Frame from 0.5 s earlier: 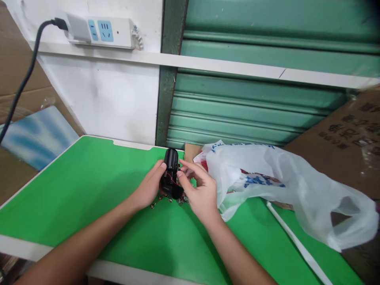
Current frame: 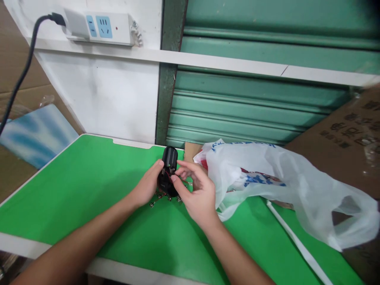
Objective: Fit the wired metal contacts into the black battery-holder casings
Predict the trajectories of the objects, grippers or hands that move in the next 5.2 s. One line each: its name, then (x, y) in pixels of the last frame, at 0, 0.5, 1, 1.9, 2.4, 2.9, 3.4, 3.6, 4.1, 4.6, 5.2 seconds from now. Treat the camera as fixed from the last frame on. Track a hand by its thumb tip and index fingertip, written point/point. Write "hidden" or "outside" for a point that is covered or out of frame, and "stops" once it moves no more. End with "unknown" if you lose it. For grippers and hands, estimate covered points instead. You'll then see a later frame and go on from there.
red wire with metal contacts: (170, 180) (173, 183) (173, 188) (174, 184) (173, 182) (174, 182) (175, 183) (174, 186) (175, 186) (172, 187) (171, 189)
left hand: (166, 159)/(174, 165) (171, 163)/(177, 165) (170, 164)/(175, 165) (164, 160)/(168, 165) (164, 157)/(168, 162) (165, 157)/(169, 165) (163, 160)/(170, 166) (159, 163)/(171, 165) (168, 167)/(172, 175) (168, 163)/(173, 172) (169, 165)/(173, 176)
right hand: (175, 175)/(175, 163) (175, 174)/(170, 170) (175, 172)/(178, 172) (179, 174)/(178, 167) (185, 167)/(179, 166) (184, 166)/(181, 164) (181, 166)/(177, 166) (186, 167)/(183, 163) (178, 170)/(178, 167) (176, 173)/(170, 170) (177, 174)/(170, 176)

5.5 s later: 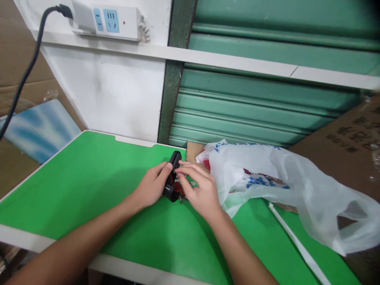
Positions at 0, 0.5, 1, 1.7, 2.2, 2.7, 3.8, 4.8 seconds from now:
right hand: (181, 172)/(173, 174) (180, 172)/(175, 169) (180, 171)/(179, 166) (179, 172)/(180, 168) (178, 172)/(180, 168) (178, 173)/(180, 167) (179, 173)/(179, 165) (180, 173)/(175, 172)

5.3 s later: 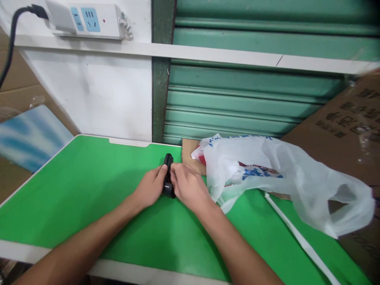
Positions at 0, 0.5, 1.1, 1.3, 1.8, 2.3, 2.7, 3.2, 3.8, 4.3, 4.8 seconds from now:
black battery-holder casing: (168, 176) (169, 173) (169, 173) (170, 174) (174, 171) stops
left hand: (168, 164)/(172, 179) (167, 163)/(174, 170) (167, 165)/(173, 174) (168, 164)/(174, 172) (168, 168)/(171, 167) (171, 171)/(171, 167) (171, 170)/(171, 167) (169, 170)/(171, 167) (168, 171)/(171, 167) (168, 170)/(171, 167) (173, 167)/(174, 170)
right hand: (174, 172)/(167, 173) (173, 169)/(172, 167) (173, 170)/(170, 175) (172, 170)/(170, 174) (174, 165)/(173, 160) (173, 168)/(178, 146) (172, 168)/(177, 147) (172, 169)/(177, 149) (172, 169)/(177, 151) (172, 168)/(178, 150) (175, 166)/(177, 157)

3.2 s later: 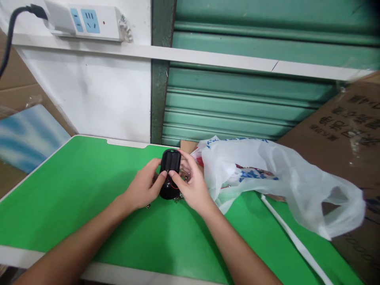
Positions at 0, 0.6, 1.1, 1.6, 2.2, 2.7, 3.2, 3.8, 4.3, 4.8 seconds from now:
black battery-holder casing: (170, 174) (170, 174) (170, 174) (171, 173) (171, 174) (167, 177) (157, 166) (158, 167) (154, 164) (139, 153)
red wire with metal contacts: (174, 188) (173, 188) (174, 188) (174, 188) (174, 190) (170, 193) (161, 178) (163, 179) (160, 178) (150, 167)
left hand: (167, 172)/(169, 169) (166, 172)/(169, 169) (166, 172)/(169, 168) (171, 169)/(172, 172) (173, 172)/(171, 176) (168, 162)/(177, 169) (150, 151)/(160, 156) (152, 152)/(161, 160) (147, 150)/(157, 156) (125, 143)/(143, 146)
right hand: (170, 171)/(175, 151) (169, 171)/(176, 153) (170, 170)/(176, 152) (173, 168)/(175, 159) (174, 167)/(176, 161) (174, 167)/(173, 162) (176, 164)/(176, 165) (171, 169)/(171, 162) (178, 171)/(175, 162) (171, 186)/(165, 186)

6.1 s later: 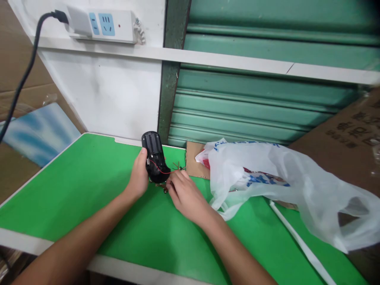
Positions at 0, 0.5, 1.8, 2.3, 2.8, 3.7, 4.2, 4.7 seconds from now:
black battery-holder casing: (155, 158) (158, 161) (170, 176) stops
red wire with metal contacts: (162, 172) (163, 177) (171, 192) stops
red wire with metal contacts: (166, 185) (181, 171) (188, 163) (187, 163) (186, 164) (184, 166) stops
left hand: (145, 145)/(159, 154) (152, 146)/(163, 158) (171, 160)/(176, 176) (170, 160)/(175, 176) (170, 160)/(176, 176) (170, 159)/(176, 171) (170, 160)/(175, 176) (169, 159)/(176, 175)
right hand: (168, 184)/(167, 189) (186, 166)/(187, 165) (184, 165)/(183, 165) (183, 166)/(179, 165) (182, 167)/(176, 168) (181, 169)/(175, 168) (182, 168)/(176, 167) (179, 170)/(174, 169)

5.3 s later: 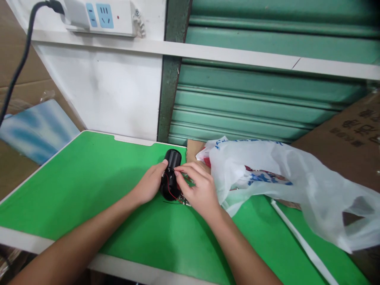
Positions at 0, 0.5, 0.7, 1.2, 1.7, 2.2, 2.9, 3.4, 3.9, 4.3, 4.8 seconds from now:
red wire with metal contacts: (171, 193) (171, 192) (172, 191) (173, 190) (175, 193) (176, 196) (176, 198) (178, 201) (179, 201) (179, 204) (179, 206)
red wire with metal contacts: (179, 171) (180, 170) (180, 172) (177, 180) (178, 180) (179, 183) (183, 189) (183, 190) (182, 185) (182, 186) (186, 186)
left hand: (171, 159)/(173, 176) (171, 157)/(178, 171) (168, 155)/(175, 160) (175, 167)/(176, 159) (177, 167)/(169, 145) (178, 169)/(173, 152) (178, 174)/(173, 156) (177, 175)/(173, 156) (177, 173)/(174, 150) stops
right hand: (179, 171)/(172, 172) (179, 171)/(171, 170) (182, 169)/(179, 157) (178, 169)/(176, 163) (180, 169)/(180, 152) (176, 170)/(177, 155) (173, 174)/(171, 162) (172, 173)/(168, 159) (177, 169)/(175, 151) stops

